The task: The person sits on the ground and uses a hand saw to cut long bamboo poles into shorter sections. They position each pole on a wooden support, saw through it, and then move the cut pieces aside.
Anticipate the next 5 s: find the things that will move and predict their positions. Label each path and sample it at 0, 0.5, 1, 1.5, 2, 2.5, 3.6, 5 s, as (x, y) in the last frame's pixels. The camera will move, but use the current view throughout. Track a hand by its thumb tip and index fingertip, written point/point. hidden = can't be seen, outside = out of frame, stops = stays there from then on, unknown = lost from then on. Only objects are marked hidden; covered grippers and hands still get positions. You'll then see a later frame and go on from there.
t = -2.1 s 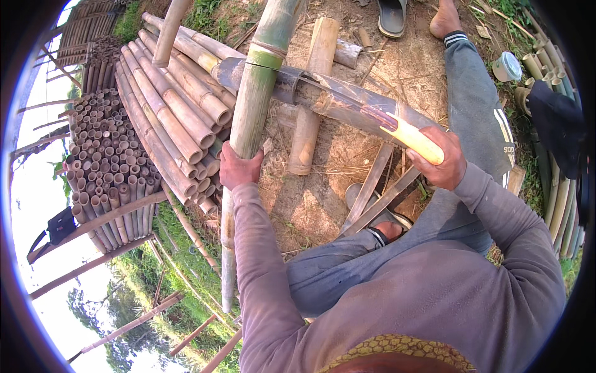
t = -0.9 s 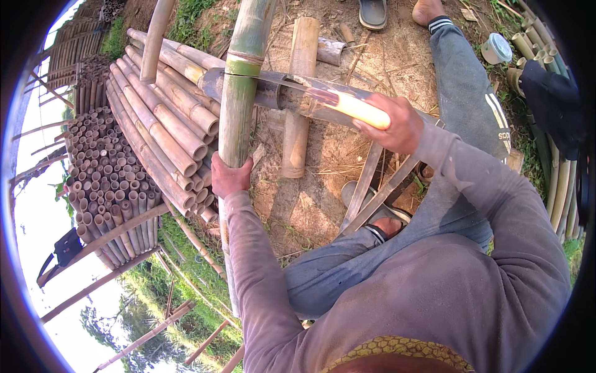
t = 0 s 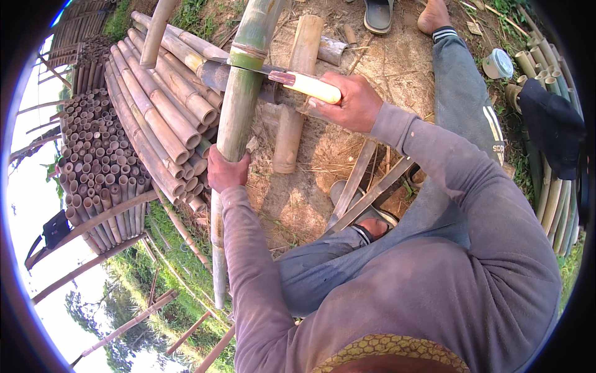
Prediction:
hand saw with orange-yellow handle: (276, 76) (257, 68) (252, 63) (226, 64) (247, 65) (233, 69) (323, 51) (258, 50)
shorter bamboo section: (224, 175) (220, 171) (221, 164) (223, 170) (225, 181) (236, 188) stops
long bamboo pole: (263, 13) (249, 6) (235, 29) (236, 15) (228, 13) (236, 8) outside outside
left hand: (246, 151)/(215, 145) (240, 153)/(209, 144) (242, 149)/(220, 140) (244, 151)/(214, 146) (241, 165)/(218, 150) (258, 161)/(224, 156) (260, 169)/(226, 162) (258, 171)/(225, 163)
right hand: (312, 106)/(315, 90) (290, 92)/(296, 81) (281, 80)/(289, 69) (248, 81)/(261, 72) (288, 84)/(291, 72) (284, 76)/(291, 59) (372, 44)/(364, 41) (317, 35)/(314, 34)

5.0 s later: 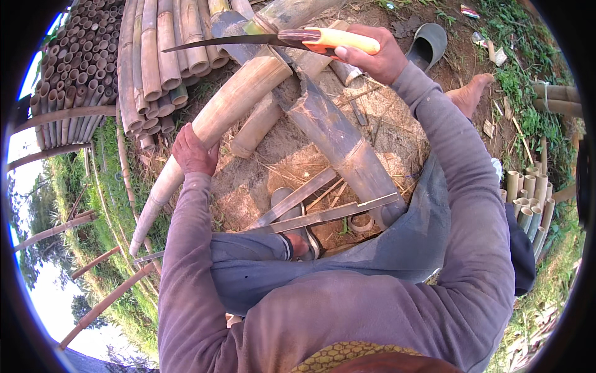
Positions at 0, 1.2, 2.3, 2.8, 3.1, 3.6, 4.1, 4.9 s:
hand saw with orange-yellow handle: (284, 38) (474, 124) (393, 110) stops
shorter bamboo section: (189, 151) (196, 161) (171, 190) (166, 190) (176, 179) (167, 191) (169, 186) (133, 271)
thin bamboo sliver: hidden hidden hidden hidden (282, 106) (300, 200) hidden hidden
left hand: (216, 143)/(188, 122) (231, 144)/(206, 130) (226, 153)/(204, 126) (226, 152)/(205, 128) (227, 151)/(206, 125) (207, 145)/(204, 127) (152, 201)/(164, 200) (155, 145)/(177, 124)
right hand: (348, 57)/(346, 52) (515, 210)/(522, 180) (317, 88)/(309, 69) (304, 82)/(310, 76) (293, 129)/(298, 122) (336, 216)/(337, 210) (310, 54)/(331, 47) (507, 246)/(507, 216)

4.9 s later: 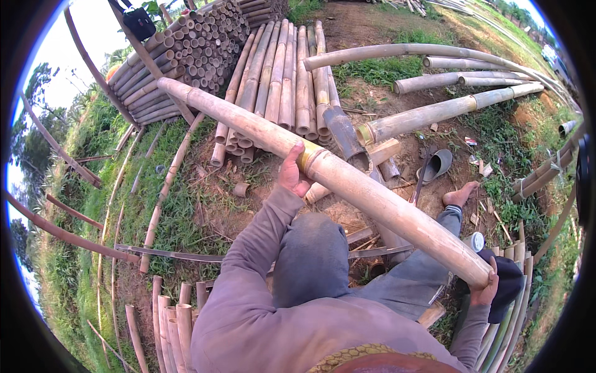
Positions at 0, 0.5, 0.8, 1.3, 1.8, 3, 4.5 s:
shorter bamboo section: (312, 160) (325, 122) (311, 97) (280, 74) (252, 79) (250, 99) (250, 99)
long bamboo pole: (461, 104) (461, 104) (461, 104) (461, 104) (461, 104) (437, 145) (275, 171)
left hand: (300, 143)/(312, 144) (323, 105)/(325, 110) (321, 151)/(310, 145) (271, 141)/(282, 140) (244, 116)/(217, 127) (296, 210)/(300, 183) (191, 194)/(198, 189)
right hand: (494, 271)/(490, 256) (450, 284)/(434, 278) (387, 229)/(362, 234) (286, 136)/(295, 135) (335, 235)/(338, 226) (403, 215)/(404, 213) (396, 132)/(392, 136)

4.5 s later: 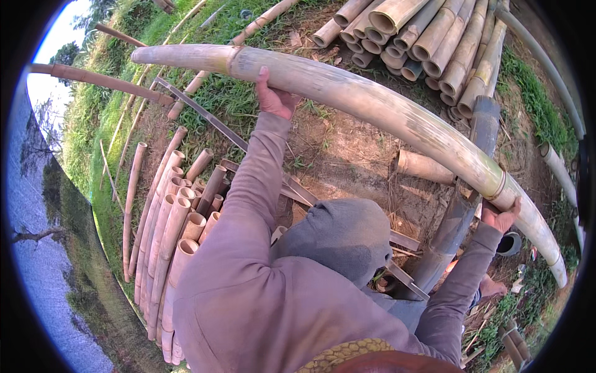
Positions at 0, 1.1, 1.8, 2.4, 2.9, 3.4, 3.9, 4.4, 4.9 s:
hand saw with orange-yellow handle: hidden (474, 257) (474, 257) (474, 257) (478, 258) (482, 259) (485, 259) (483, 275) (422, 305)
long bamboo pole: (391, 112) (482, 186) stops
long flat bamboo measuring strip: (293, 185) (298, 185) (333, 136) (318, 102) (327, 90) (399, 113) (410, 119) (402, 115) (402, 114)
left hand: (262, 70)/(278, 64) (322, 203)/(325, 195) (344, 140)/(343, 134) (329, 109)/(330, 98) (329, 96)/(330, 85) (389, 125)/(399, 104) (393, 120)/(401, 109) (389, 110)/(395, 100) (395, 108)/(401, 98)
right hand: (521, 196)/(512, 187) (382, 261)/(394, 253) (431, 232)/(445, 213) (426, 197)/(433, 182) (432, 178)/(438, 165) (450, 156)/(455, 145) (470, 246)/(479, 254) (464, 268)/(471, 272) (392, 299)/(415, 298)

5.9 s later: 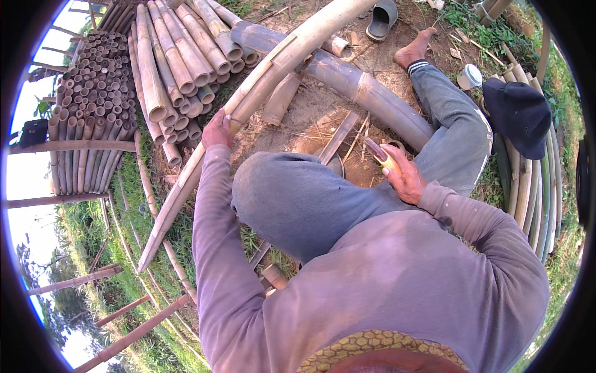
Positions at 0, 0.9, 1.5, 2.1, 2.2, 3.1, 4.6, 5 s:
hand saw with orange-yellow handle: (368, 143) (367, 143) (391, 122) (409, 95) (410, 90) (359, 52) (370, 67) (375, 73)
long bamboo pole: (289, 51) (289, 51) (289, 51) (286, 59) (290, 56) (305, 43) stops
long flat bamboo measuring strip: (223, 114) (232, 109) (233, 139) (268, 92) stops
left hand: (228, 116)/(222, 109) (226, 116)/(220, 108) (242, 142)/(234, 131) (238, 136)/(220, 112) (244, 128)/(226, 105) (271, 104)/(249, 88) (309, 35)/(289, 42) (305, 34)/(284, 41)
right hand: (387, 170)/(383, 146) (384, 169)/(380, 148) (408, 160)/(409, 137) (414, 141)/(423, 112) (415, 135)/(423, 105) (389, 89)/(394, 66) (393, 93)/(396, 72) (400, 101)/(403, 79)

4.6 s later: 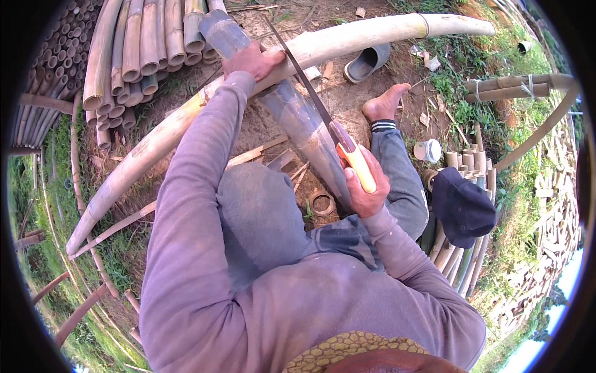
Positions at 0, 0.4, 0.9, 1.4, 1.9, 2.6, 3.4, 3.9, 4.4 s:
hand saw with orange-yellow handle: (332, 125) (334, 132) (320, 101) (296, 72) (313, 79) (334, 121) (340, 134) (353, 158) (351, 155)
long bamboo pole: (277, 63) (273, 60) (301, 48) (272, 57) (273, 66) (269, 67) (261, 67) (256, 69) (253, 70)
left hand: (282, 54)/(257, 51) (278, 52)/(253, 48) (274, 50)/(252, 48) (255, 50)/(230, 36) (205, 124)/(191, 94) (201, 124)/(188, 96) (204, 125)/(191, 100) stops
right hand: (343, 166)/(357, 144) (348, 175)/(361, 153) (334, 149)/(348, 125) (313, 115)/(326, 93) (330, 120)/(340, 99) (351, 166)/(362, 144) (351, 166)/(362, 145) (364, 193)/(374, 171) (362, 191)/(372, 170)

